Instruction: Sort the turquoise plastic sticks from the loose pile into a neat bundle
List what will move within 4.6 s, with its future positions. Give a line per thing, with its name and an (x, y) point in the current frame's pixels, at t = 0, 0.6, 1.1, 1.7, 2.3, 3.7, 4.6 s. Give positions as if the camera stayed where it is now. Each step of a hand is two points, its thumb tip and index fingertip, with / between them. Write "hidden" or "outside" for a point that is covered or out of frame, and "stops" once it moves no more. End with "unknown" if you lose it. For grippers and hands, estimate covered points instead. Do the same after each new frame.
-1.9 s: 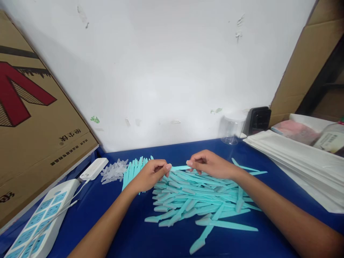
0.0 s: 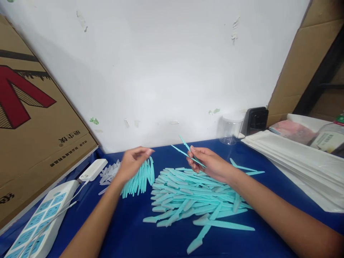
pair of turquoise plastic sticks: (188, 153) (181, 168) (180, 169) (176, 167) (140, 163) hidden hidden
left hand: (151, 153)/(152, 153) (179, 166)/(180, 174) (176, 163)/(176, 168) (174, 160)/(174, 165) (145, 163)/(138, 167) (166, 164)/(163, 168) (175, 171)/(176, 172)
right hand: (190, 148)/(191, 160) (181, 158)/(182, 176) (180, 160)/(177, 181) (177, 169)/(177, 180) (178, 171)/(179, 179) (185, 192)/(189, 182) (180, 173)/(189, 177)

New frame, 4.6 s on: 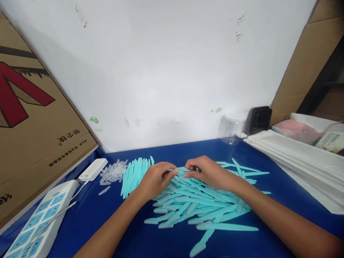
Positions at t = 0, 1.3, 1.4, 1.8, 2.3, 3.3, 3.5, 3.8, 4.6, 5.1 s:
pair of turquoise plastic sticks: (182, 170) (180, 169) (180, 170) (180, 167) (180, 167) (187, 152) (185, 155) (185, 156) (180, 168) (181, 168)
clear plastic caps: hidden hidden hidden hidden (173, 168) (119, 159) (114, 165) hidden hidden hidden
left hand: (177, 171)/(178, 172) (179, 170)/(176, 175) (178, 170)/(176, 175) (175, 171)/(175, 172) (173, 170)/(174, 170) (121, 159)/(114, 164) (118, 165)/(111, 166) (125, 158)/(121, 159) (181, 169)/(184, 168) (179, 168)/(180, 168)
right hand: (183, 173)/(191, 177) (185, 168)/(179, 170) (185, 168)/(181, 171) (186, 172)/(183, 175) (186, 170)/(181, 171) (195, 155)/(191, 159) (192, 158)/(189, 162) (190, 159)/(186, 163) (181, 169)/(185, 167) (181, 163)/(182, 169)

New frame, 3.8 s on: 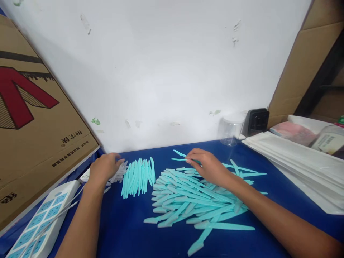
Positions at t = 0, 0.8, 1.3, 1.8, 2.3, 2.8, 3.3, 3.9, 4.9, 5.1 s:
pair of turquoise plastic sticks: (183, 157) (179, 169) (179, 168) (172, 163) (146, 164) (149, 169) hidden hidden hidden hidden
pair of turquoise plastic sticks: hidden hidden hidden hidden hidden hidden hidden (180, 173) (182, 169) (179, 162)
left hand: (125, 159)/(121, 160) (179, 169)/(182, 169) (177, 169)/(179, 168) (168, 159)/(171, 160) (147, 162)/(144, 166) (148, 165)/(146, 164) (155, 159)/(153, 158) (169, 165)/(168, 165) (171, 164)/(168, 173) (163, 157)/(160, 167)
right hand: (188, 160)/(184, 163) (179, 169)/(183, 167) (179, 163)/(180, 169) (178, 166)/(177, 171) (181, 166)/(182, 173) (182, 166)/(183, 173) (185, 190)/(190, 184) (185, 176)/(190, 180) (183, 173)/(178, 173) (187, 166)/(183, 165)

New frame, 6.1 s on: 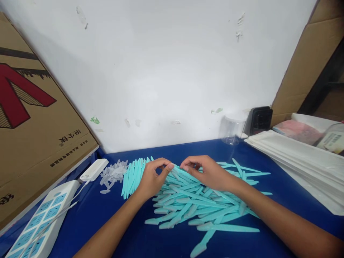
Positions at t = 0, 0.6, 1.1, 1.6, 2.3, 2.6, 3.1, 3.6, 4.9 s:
pair of turquoise plastic sticks: (182, 171) (179, 172) (185, 159) (186, 159) (184, 169) (181, 173) (182, 175) (182, 174) (182, 168)
clear plastic caps: hidden (173, 171) (144, 152) (116, 165) hidden hidden hidden hidden hidden
left hand: (173, 165)/(174, 170) (175, 171)/(174, 179) (142, 150)/(140, 158) (121, 166)/(113, 172) (179, 168)/(181, 176) (179, 169)/(181, 177) (179, 168)/(180, 175) (180, 170)/(182, 171) (178, 166)/(175, 164)
right hand: (184, 169)/(182, 173) (183, 175)/(184, 180) (190, 160)/(189, 165) (190, 161)/(189, 166) (185, 167)/(186, 168) (183, 169)/(185, 170) (182, 173)/(185, 174) (182, 167)/(186, 169) (183, 163)/(185, 165)

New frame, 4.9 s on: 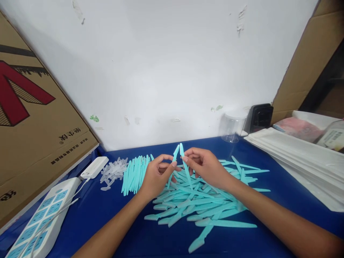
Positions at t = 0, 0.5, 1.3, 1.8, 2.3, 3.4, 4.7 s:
pair of turquoise plastic sticks: (181, 165) (180, 169) (180, 169) (147, 159) (138, 167) hidden hidden
left hand: (177, 163)/(174, 161) (182, 169)/(180, 165) (182, 172)/(184, 172) (149, 163)/(144, 163) (137, 166)/(133, 168) (163, 161)/(161, 162) (175, 165)/(174, 168)
right hand: (182, 160)/(184, 162) (181, 162)/(183, 163) (181, 161)/(175, 163) (184, 158)/(182, 160) (184, 160)/(182, 162) (188, 176)/(194, 178) (183, 169)/(190, 173)

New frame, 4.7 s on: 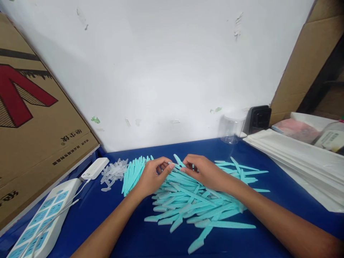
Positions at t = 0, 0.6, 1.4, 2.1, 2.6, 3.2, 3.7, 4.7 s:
pair of turquoise plastic sticks: (181, 164) (182, 166) (179, 164) (179, 163) (179, 164) (191, 147) (186, 154) (178, 167)
clear plastic caps: hidden hidden hidden hidden (174, 165) (144, 150) (120, 162) hidden
left hand: (174, 166)/(174, 168) (175, 168)/(179, 169) (173, 166)/(175, 166) (172, 166)/(175, 164) (173, 171)/(177, 168) (145, 152)/(144, 152) (123, 164)/(117, 166) (170, 165)/(169, 163)
right hand: (182, 170)/(190, 173) (183, 162)/(189, 177) (183, 163)/(184, 166) (185, 166)/(182, 165) (184, 167)/(182, 168) (196, 151)/(194, 154) (190, 158)/(191, 161) (181, 172)/(179, 172)

